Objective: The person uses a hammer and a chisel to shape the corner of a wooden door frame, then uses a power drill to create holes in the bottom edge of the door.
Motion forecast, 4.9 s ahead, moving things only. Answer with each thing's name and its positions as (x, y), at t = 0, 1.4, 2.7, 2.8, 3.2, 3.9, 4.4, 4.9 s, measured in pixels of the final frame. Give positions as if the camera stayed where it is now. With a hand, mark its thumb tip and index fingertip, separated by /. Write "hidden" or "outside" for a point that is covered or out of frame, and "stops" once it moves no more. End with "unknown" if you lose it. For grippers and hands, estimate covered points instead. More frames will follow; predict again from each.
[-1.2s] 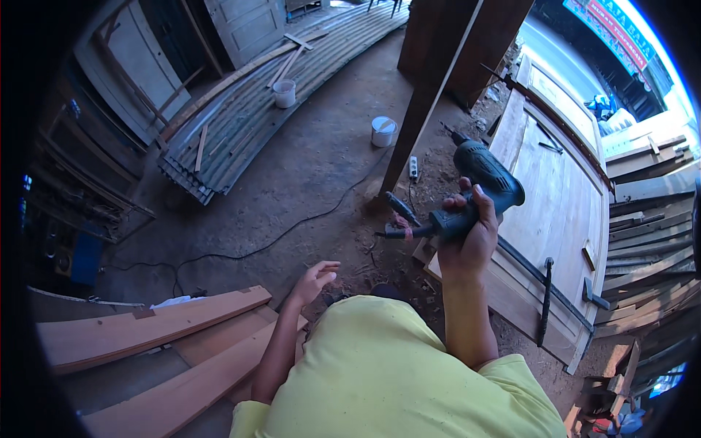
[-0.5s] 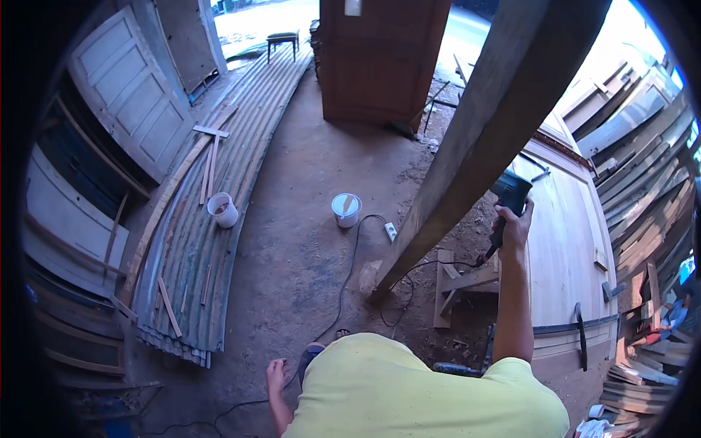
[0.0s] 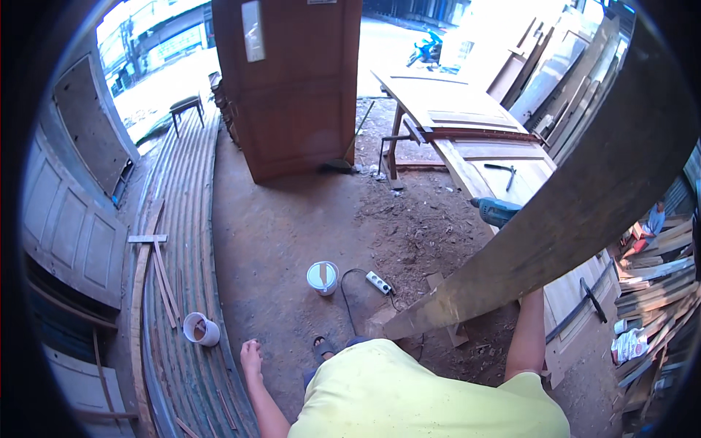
teal corded power drill: (499, 212) (428, 130) (479, 122) (478, 121) (477, 121) (475, 124) (471, 125) (467, 136)
left hand: (254, 341)/(255, 339) (414, 132)/(438, 123) (474, 118)/(482, 133) (473, 117)/(481, 132) (472, 112)/(481, 128) (476, 110)/(476, 126) (471, 114)/(472, 128) (466, 129)/(469, 140)
right hand: (510, 238)/(521, 223) (450, 132)/(481, 133) (471, 115)/(478, 121) (470, 115)/(478, 121) (466, 114)/(478, 123) (465, 118)/(483, 127) (463, 120)/(476, 126) (460, 132)/(472, 137)

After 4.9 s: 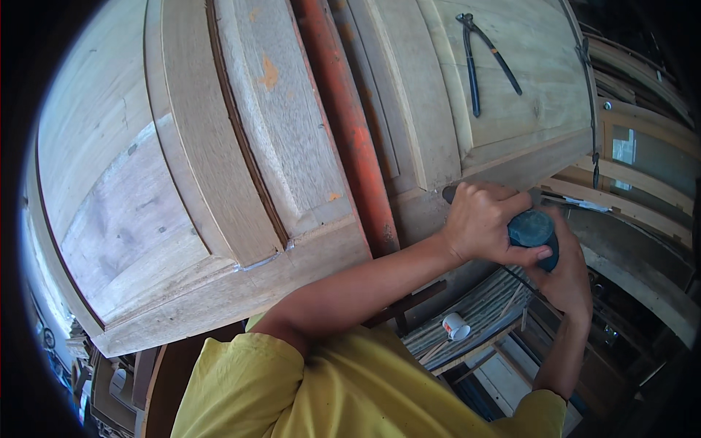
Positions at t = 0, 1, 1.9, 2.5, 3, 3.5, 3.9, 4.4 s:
teal corded power drill: (524, 228) (348, 412) (309, 403) (298, 386) (299, 343) (376, 433) (435, 29) outside
left hand: (540, 248)/(518, 211) outside/(332, 396) outside/(276, 382) (310, 433)/(263, 354) (312, 386)/(265, 308) outside (212, 290)/(171, 261) (235, 377)/(222, 375)
right hand: (527, 258)/(535, 217) outside/(378, 384) outside/(348, 374) (317, 430)/(325, 355) (344, 370)/(300, 312) outside/(446, 409) (503, 99)/(504, 70) (431, 10)/outside

